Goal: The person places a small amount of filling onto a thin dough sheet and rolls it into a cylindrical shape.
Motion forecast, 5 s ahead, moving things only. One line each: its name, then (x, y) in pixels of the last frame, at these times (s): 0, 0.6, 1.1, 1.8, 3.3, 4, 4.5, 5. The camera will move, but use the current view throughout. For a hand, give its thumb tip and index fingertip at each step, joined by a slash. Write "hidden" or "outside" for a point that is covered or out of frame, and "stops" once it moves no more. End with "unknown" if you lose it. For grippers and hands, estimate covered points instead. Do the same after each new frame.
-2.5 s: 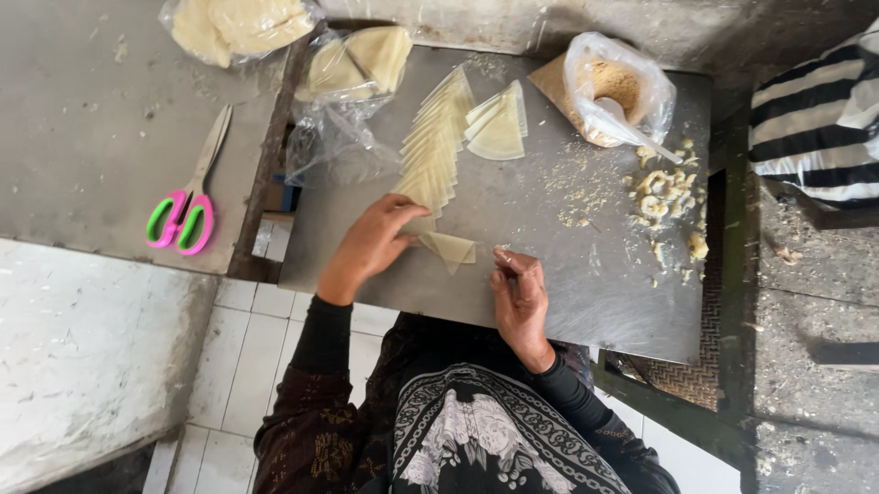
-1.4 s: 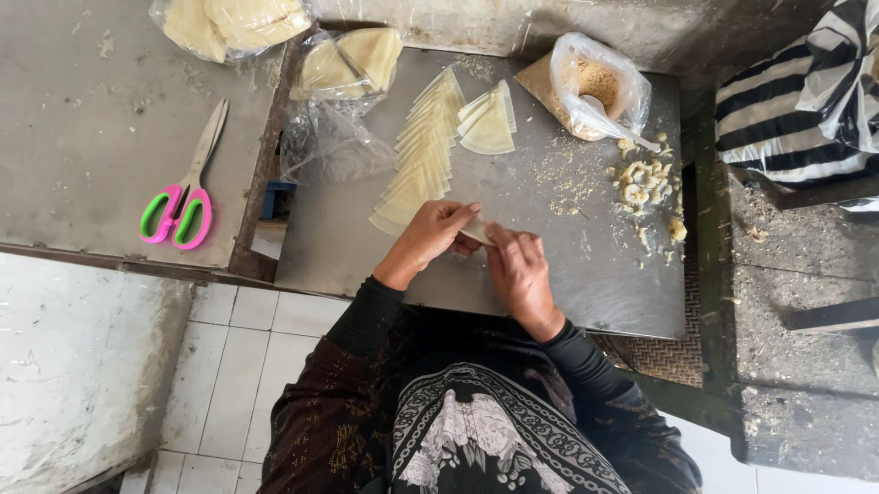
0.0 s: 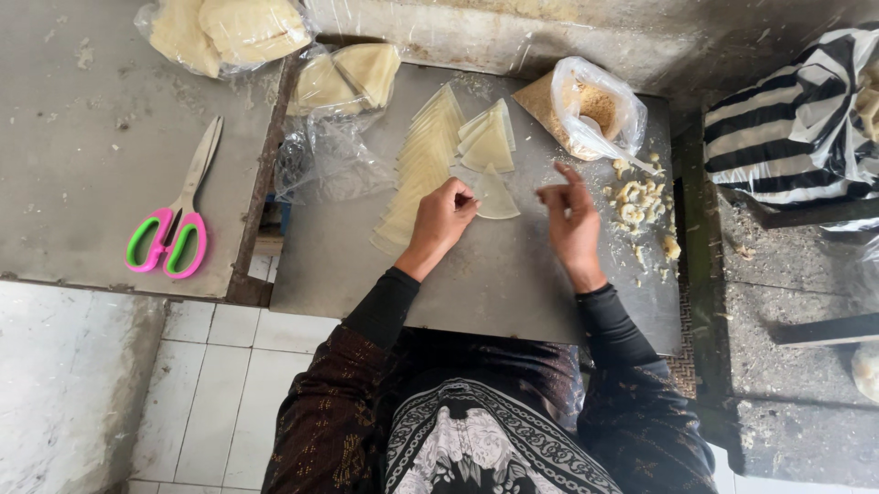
thin triangular dough sheet: (493, 199) (493, 207) (495, 208) (497, 208) (494, 209) (490, 219) (492, 212) (490, 210)
white plastic spoon: (608, 144) (607, 144) (609, 136) (622, 132) (632, 132) (515, 206) (510, 211) (538, 188)
right hand: (549, 189)/(554, 172) (628, 167)/(639, 149) (631, 156)/(631, 147) (643, 156)/(644, 137) (658, 167)/(659, 157) (553, 220)/(550, 210) (551, 217)/(547, 211) (580, 205)/(577, 198)

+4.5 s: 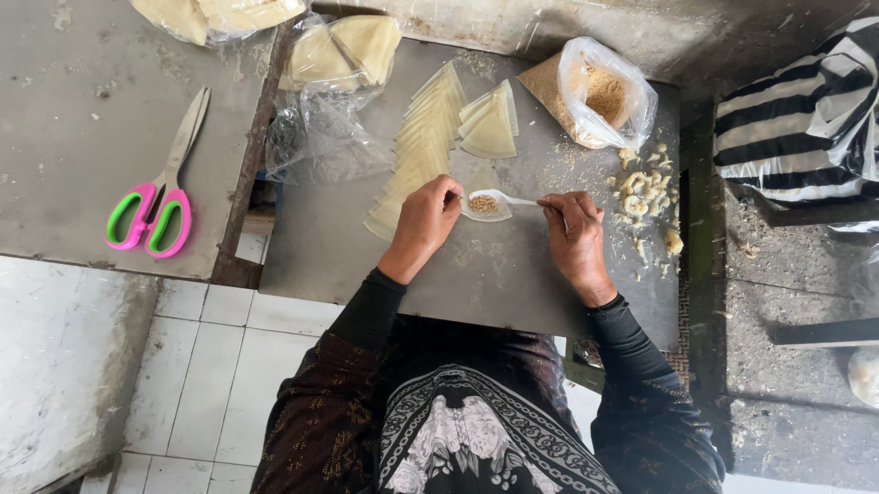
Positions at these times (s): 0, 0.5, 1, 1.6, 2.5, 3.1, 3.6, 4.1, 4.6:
white plastic spoon: (505, 200) (536, 177) (623, 125) (618, 132) stops
left hand: (461, 198)/(455, 191) (463, 196)/(456, 189) (459, 193)/(459, 186) (465, 195)/(463, 189) (475, 211)/(473, 199) (477, 227)/(477, 207) (475, 227)/(478, 210) (480, 211)/(478, 204) (479, 223)/(478, 211)
right hand: (548, 208)/(544, 202) (578, 197)/(576, 189) (656, 141)/(653, 137) (512, 216)/(511, 205) (492, 216)/(492, 199) (494, 227)/(491, 209) stops

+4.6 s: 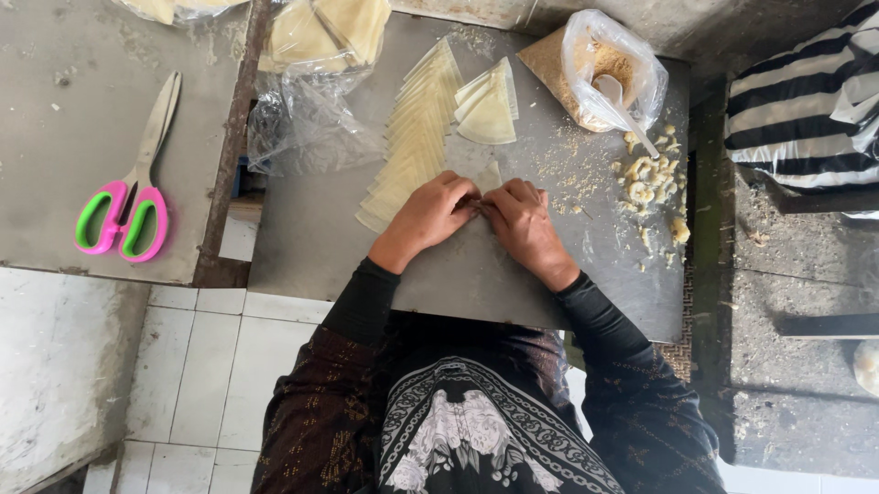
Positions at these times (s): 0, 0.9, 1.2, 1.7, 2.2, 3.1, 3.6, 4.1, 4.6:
left hand: (473, 211)/(472, 198) (477, 193)/(471, 186) (476, 191)/(474, 184) (478, 189)/(473, 183) (479, 180)/(477, 175) (471, 187)/(474, 174) (477, 179)/(473, 173) (464, 159)/(459, 150) (465, 132)/(455, 119)
right hand: (487, 209)/(486, 199) (493, 201)/(490, 188) (494, 194)/(493, 188) (494, 190)/(496, 181) (499, 189)/(495, 175) (507, 194)/(497, 154) (495, 191)/(492, 170) (796, 132)/(834, 129) (804, 107)/(787, 110)

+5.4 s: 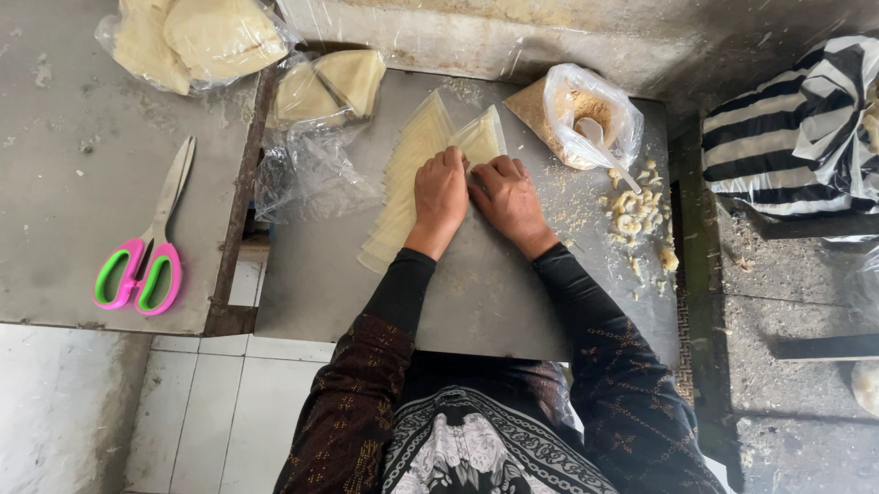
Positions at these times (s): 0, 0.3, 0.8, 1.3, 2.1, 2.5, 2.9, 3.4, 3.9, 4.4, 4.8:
thin triangular dough sheet: (481, 143) (481, 143) (486, 147) (507, 149) (498, 206) (495, 223) (492, 230) stops
white plastic spoon: (604, 151) (604, 151) (604, 151) (604, 151) (604, 151) (604, 151) (600, 149) (602, 144) (607, 155) (602, 148) (623, 140)
left hand: (466, 163)/(461, 160) (459, 172)/(449, 166) (466, 163)/(458, 166) (469, 164)/(468, 150) (474, 198)/(475, 196) (479, 221)/(473, 212) (475, 221)/(466, 211) (467, 229)/(459, 220) stops
right hand: (474, 190)/(476, 171) (474, 190)/(480, 170) (474, 193)/(481, 166) (517, 150)/(519, 147) (497, 234)/(491, 212) (554, 207)/(550, 195) (615, 170)/(621, 170) (634, 161)/(627, 165) (645, 187)/(631, 190) (635, 163)/(633, 172) (654, 165)/(641, 169)

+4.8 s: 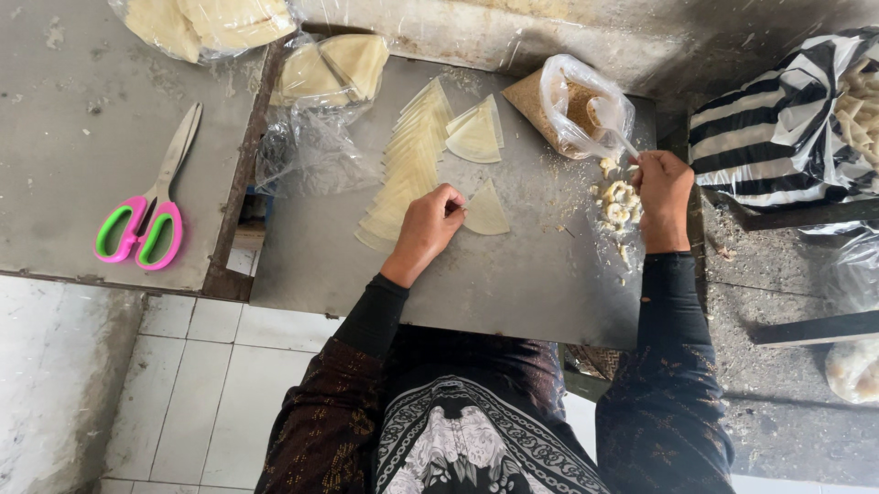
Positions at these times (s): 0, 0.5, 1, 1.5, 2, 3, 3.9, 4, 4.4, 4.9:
white plastic spoon: (615, 130) (594, 137) (613, 133) (528, 201) (505, 220) (587, 142) (595, 145) stops
left hand: (463, 210)/(458, 202) (464, 211)/(459, 202) (463, 210)/(458, 203) (460, 210)/(457, 202) (460, 210)/(458, 203) (467, 212)/(465, 203) (472, 220)/(469, 207) (472, 219)/(471, 207) (474, 219)/(473, 212) (476, 239)/(477, 218)
right hand: (644, 155)/(632, 159) (619, 151)/(615, 160) (638, 158)/(627, 162) (566, 219)/(558, 227) (548, 234)/(546, 226) (607, 175)/(611, 150) (502, 222)/(501, 211) (502, 221)/(503, 212) (492, 228)/(495, 215) (492, 233)/(492, 221)

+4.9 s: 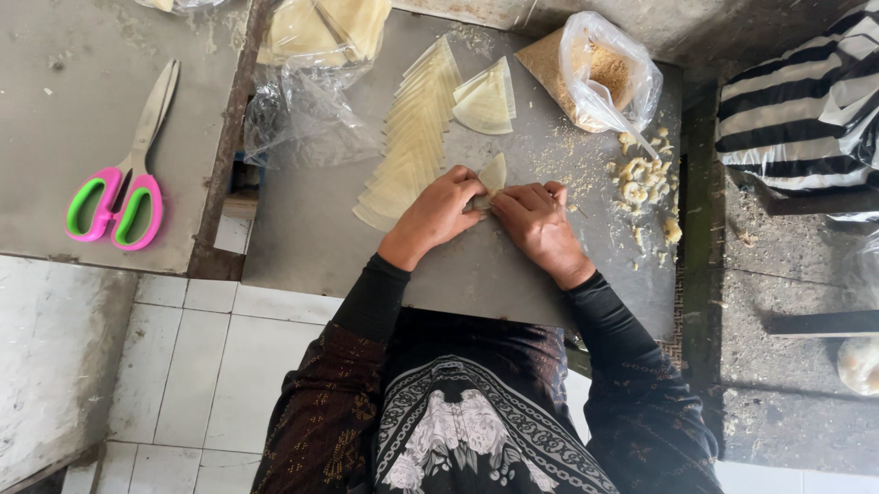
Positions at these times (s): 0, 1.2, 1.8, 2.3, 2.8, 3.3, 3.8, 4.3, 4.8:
thin triangular dough sheet: (490, 184) (493, 176) (490, 175) (489, 173) (488, 174) (489, 166) (498, 161) (520, 148) hidden
left hand: (479, 216)/(482, 193) (481, 197)/(480, 185) (480, 188)/(476, 175) (481, 176)/(473, 169) (479, 168)/(475, 163) (472, 160)/(479, 145) (460, 152)/(467, 132) (380, 207)/(370, 193) (378, 204)/(362, 190)
right hand: (497, 212)/(498, 198) (492, 198)/(495, 187) (492, 192)/(494, 184) (497, 186)/(497, 179) (498, 178)/(497, 168) (515, 187)/(505, 153) (523, 166)/(513, 140) (524, 151)/(528, 141) outside

